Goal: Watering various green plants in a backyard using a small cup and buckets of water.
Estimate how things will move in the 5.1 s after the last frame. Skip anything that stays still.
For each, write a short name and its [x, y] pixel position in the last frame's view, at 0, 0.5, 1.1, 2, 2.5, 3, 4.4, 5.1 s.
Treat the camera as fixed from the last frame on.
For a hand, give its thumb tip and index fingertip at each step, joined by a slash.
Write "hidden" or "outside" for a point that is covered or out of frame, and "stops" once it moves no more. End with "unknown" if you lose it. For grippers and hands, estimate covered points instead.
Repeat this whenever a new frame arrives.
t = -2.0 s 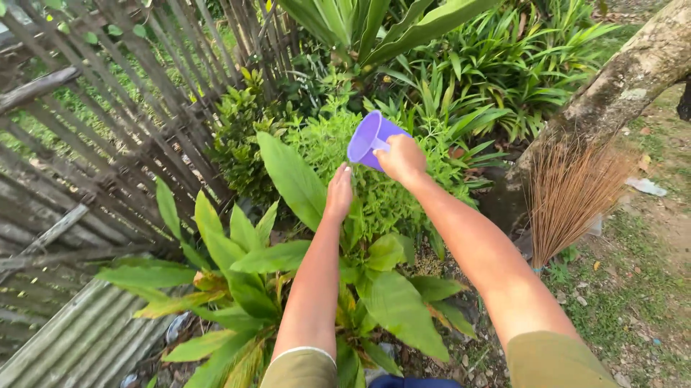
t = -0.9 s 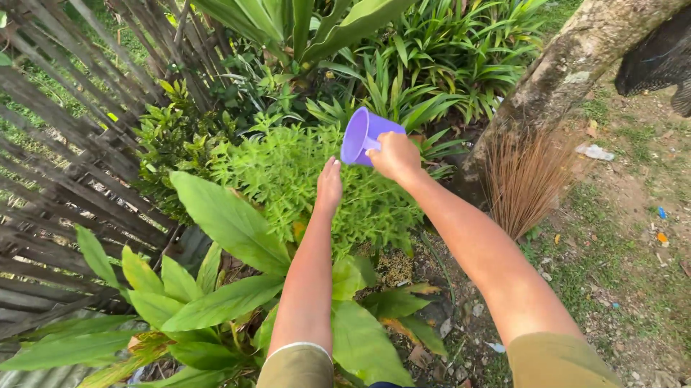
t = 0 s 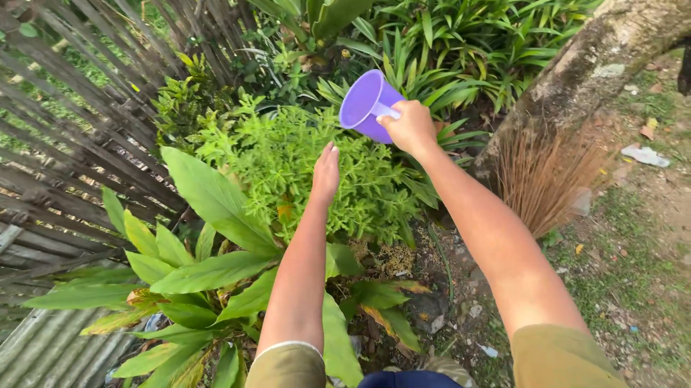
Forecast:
purple plastic dipper cup: [371, 106] [452, 104] [441, 79] [448, 19] [421, 9] outside [465, 48] [435, 17]
left hand: [335, 149]/[332, 142] [399, 139]/[396, 135] [405, 113]/[402, 111] [403, 67]/[398, 69] [387, 56]/[380, 60] [384, 43]/[377, 48] [424, 89]/[416, 93] [408, 66]/[400, 71]
right hand: [377, 120]/[385, 118] [455, 114]/[465, 113] [428, 96]/[436, 94] [436, 39]/[441, 40] [417, 28]/[422, 27] [411, 16]/[415, 15] [458, 70]/[465, 69] [435, 44]/[440, 40]

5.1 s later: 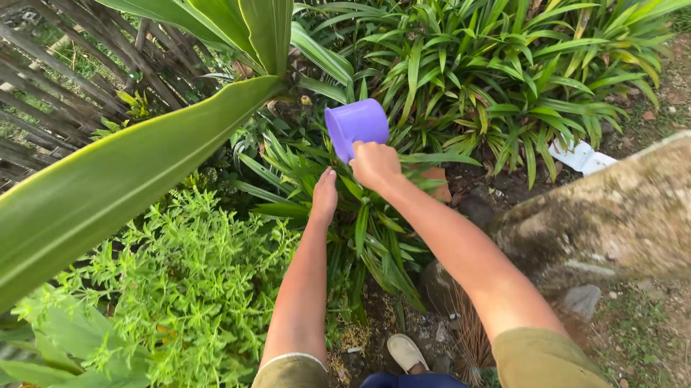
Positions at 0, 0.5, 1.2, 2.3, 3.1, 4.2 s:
purple plastic dipper cup: [356, 127] [324, 107] [326, 104] outside outside outside
left hand: [331, 172]/[330, 166] [313, 147]/[313, 143] [296, 163]/[293, 158] outside outside outside
right hand: [352, 163]/[362, 156] [326, 147]/[334, 139] [327, 145]/[327, 141] outside outside outside

